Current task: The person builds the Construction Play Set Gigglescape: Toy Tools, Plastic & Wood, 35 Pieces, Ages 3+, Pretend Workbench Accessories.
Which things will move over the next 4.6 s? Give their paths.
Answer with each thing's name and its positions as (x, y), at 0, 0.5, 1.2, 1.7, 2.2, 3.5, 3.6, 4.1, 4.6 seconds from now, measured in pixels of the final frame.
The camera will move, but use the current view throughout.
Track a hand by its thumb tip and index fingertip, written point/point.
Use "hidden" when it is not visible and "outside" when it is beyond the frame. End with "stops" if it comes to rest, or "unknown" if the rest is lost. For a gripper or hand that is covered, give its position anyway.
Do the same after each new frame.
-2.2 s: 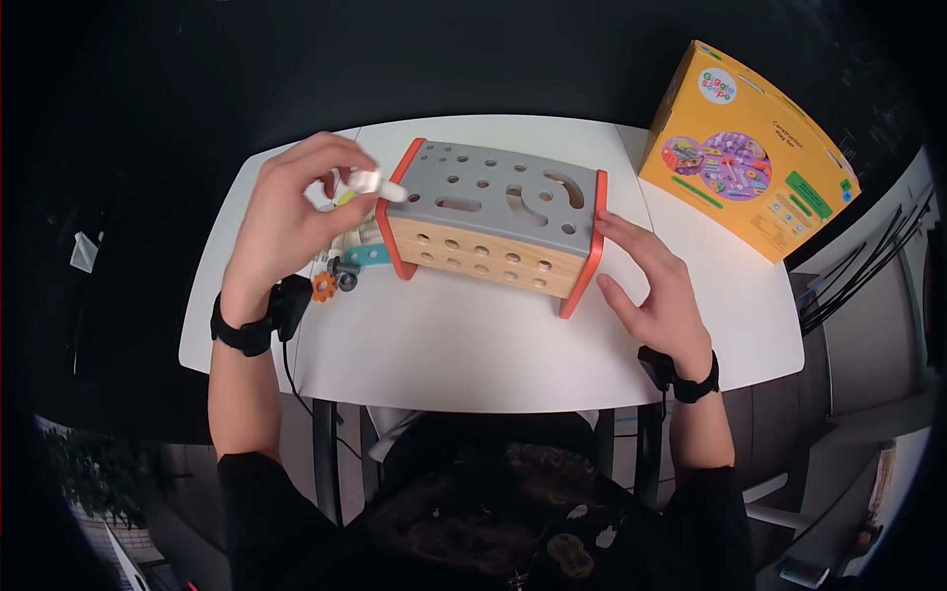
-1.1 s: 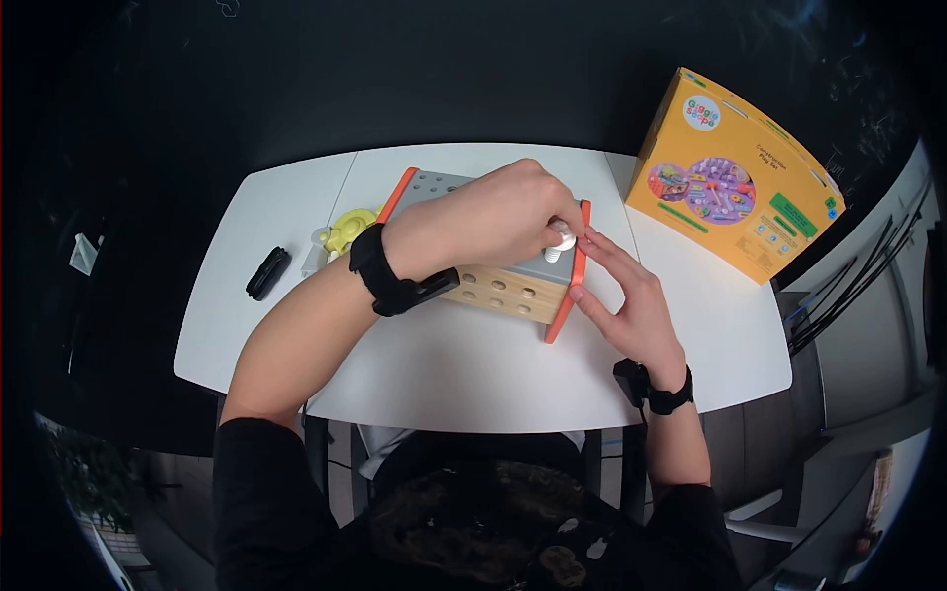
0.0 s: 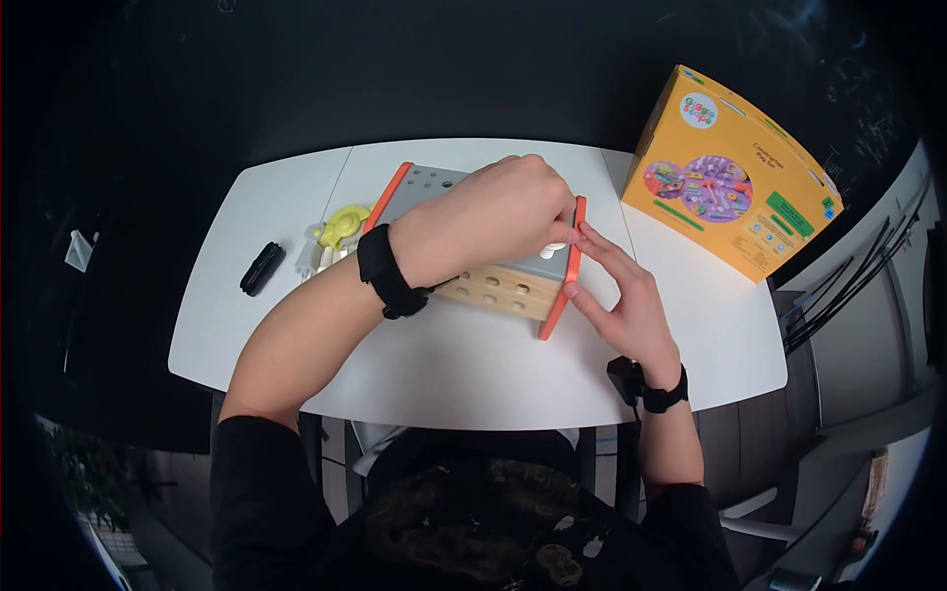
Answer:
left hand: (549, 226)/(552, 216) (555, 205)/(563, 204) (559, 214)/(561, 216) (540, 235)/(556, 234) (544, 232)/(543, 232) (545, 237)/(538, 228) (550, 241)/(548, 234) (540, 235)/(534, 231) (553, 235)/(540, 225)

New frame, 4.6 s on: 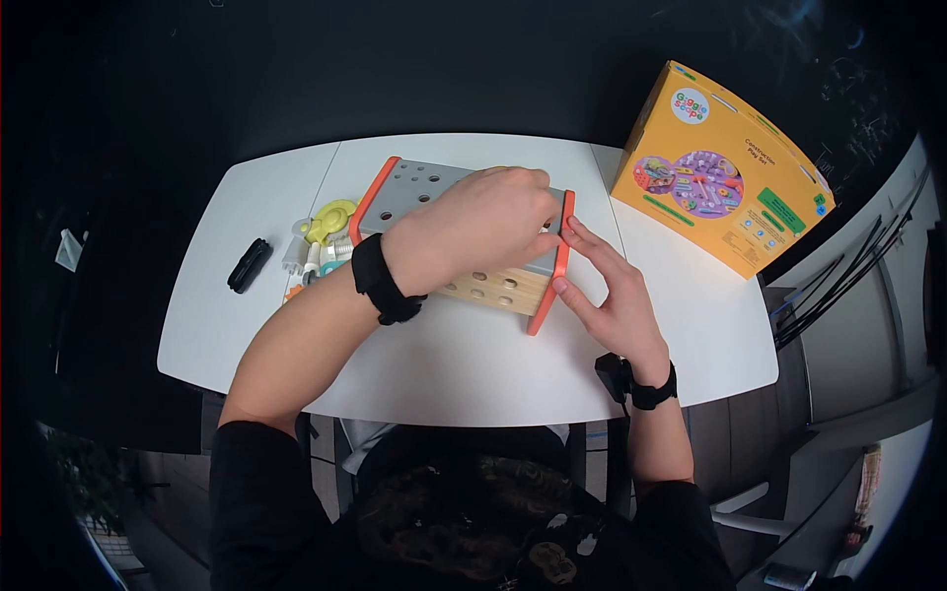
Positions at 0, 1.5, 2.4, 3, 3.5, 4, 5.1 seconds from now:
wooden toy workbench with orange ends: (476, 273) (474, 269) (464, 225) (461, 223) (473, 234) stops
white toy bolt: (547, 229) (541, 244) (541, 253) stops
left hand: (541, 229)/(528, 219) (530, 236)/(526, 231) (526, 248)/(544, 244) (517, 261)/(536, 256) (451, 296)/(464, 288) (328, 251)/(331, 235) (300, 288)/(304, 271)
right hand: (556, 279)/(566, 234) (557, 281)/(565, 233) (557, 280)/(566, 233) (557, 296)/(551, 231) (548, 314)/(563, 242) stops

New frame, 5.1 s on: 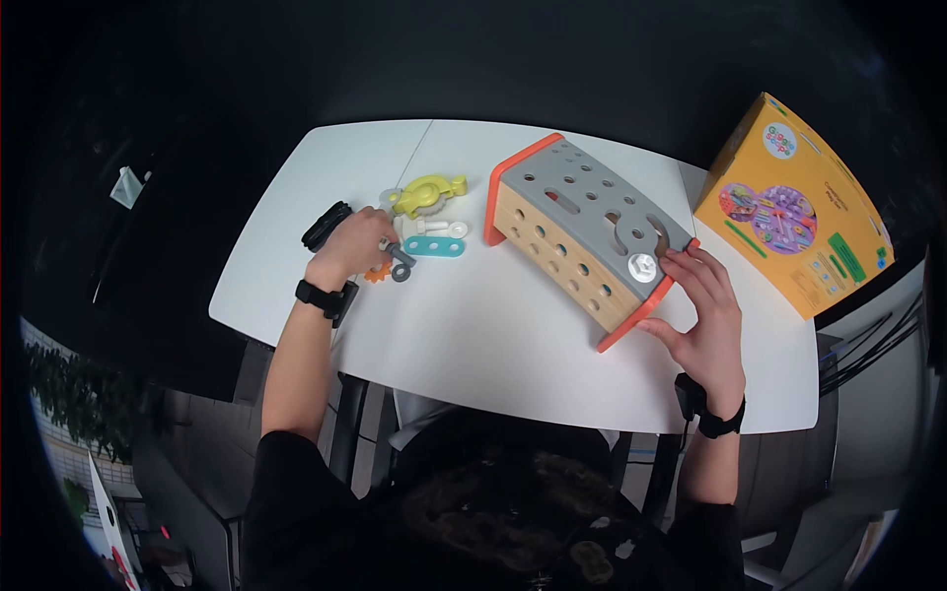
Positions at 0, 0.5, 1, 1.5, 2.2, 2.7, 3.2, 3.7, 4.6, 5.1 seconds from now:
wooden toy workbench with orange ends: (586, 233) (589, 233) (591, 233) (591, 232) (594, 288) (612, 287) (606, 280) (599, 283) (579, 275) (580, 271)
gray toy bolt: (395, 253) (468, 255) (564, 279) (583, 276) (570, 243) stops
left hand: (382, 256)/(389, 240) (453, 264)/(452, 244) (555, 298)/(551, 276) (585, 286)/(581, 271) (513, 368)/(562, 312) (546, 353)/(587, 351) (527, 345)/(533, 262) (515, 301)/(506, 255) (440, 285)/(438, 275) (406, 265)/(414, 259)
right hand: (638, 322)/(666, 261) (640, 322)/(667, 261) (641, 322)/(666, 261) (628, 315)/(664, 265) (694, 329)/(692, 276) (683, 319)/(683, 289) (702, 279)/(706, 230) (696, 201)/(683, 188) (601, 151)/(596, 147) (612, 180)/(612, 160)

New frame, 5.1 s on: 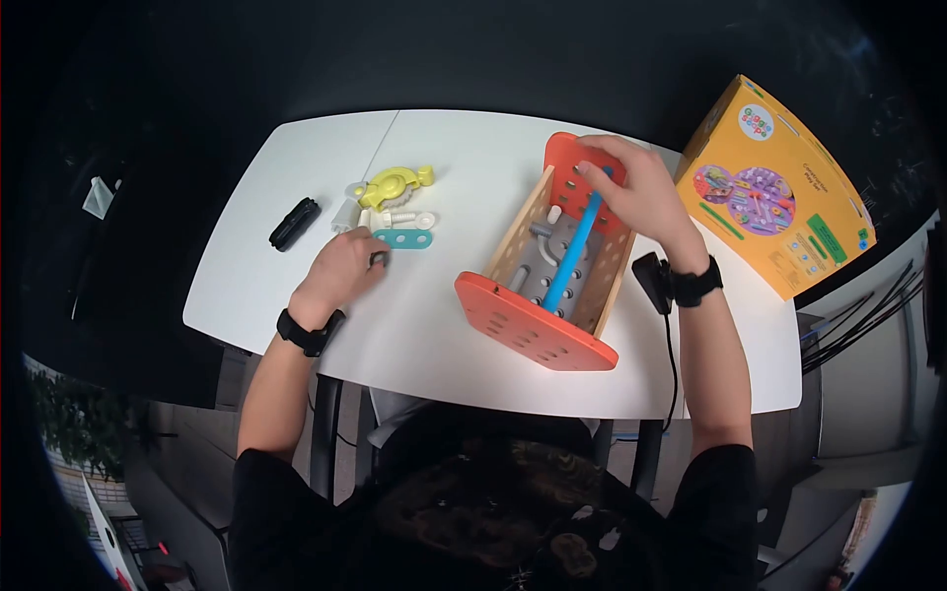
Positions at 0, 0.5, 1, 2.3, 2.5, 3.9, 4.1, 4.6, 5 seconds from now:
gray toy nut: (379, 259) (512, 190) (590, 171) (556, 234) (553, 232) stops
left hand: (373, 259)/(382, 253) (500, 202)/(501, 182) (519, 178)/(514, 166) (526, 214)/(515, 219) (525, 215)/(513, 220) unknown
right hand: (582, 164)/(581, 143) (527, 224)/(524, 171) (596, 169)/(595, 149) (557, 232)/(564, 224) (554, 227)/(562, 221) (550, 229)/(553, 237) (550, 223)/(554, 232) (545, 227)/(554, 245) (548, 227)/(555, 231)

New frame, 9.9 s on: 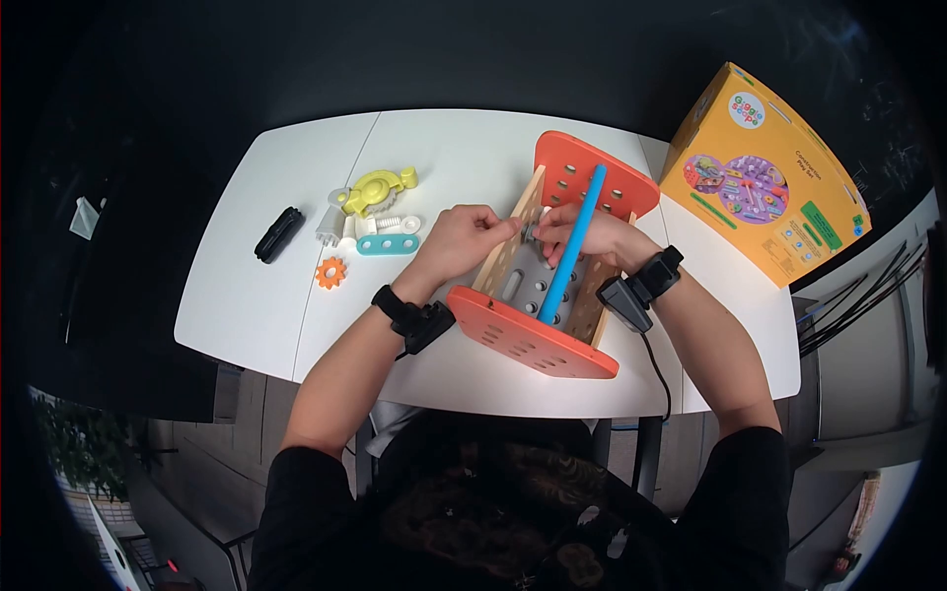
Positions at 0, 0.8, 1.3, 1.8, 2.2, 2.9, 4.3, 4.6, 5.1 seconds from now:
right hand: (532, 221)/(540, 239) (531, 221)/(540, 235) (532, 218)/(535, 239) (530, 224)/(535, 234) (528, 228)/(538, 232) (527, 229)/(538, 237) (606, 218)/(601, 212) (647, 178)/(643, 162) (662, 198)/(655, 208)

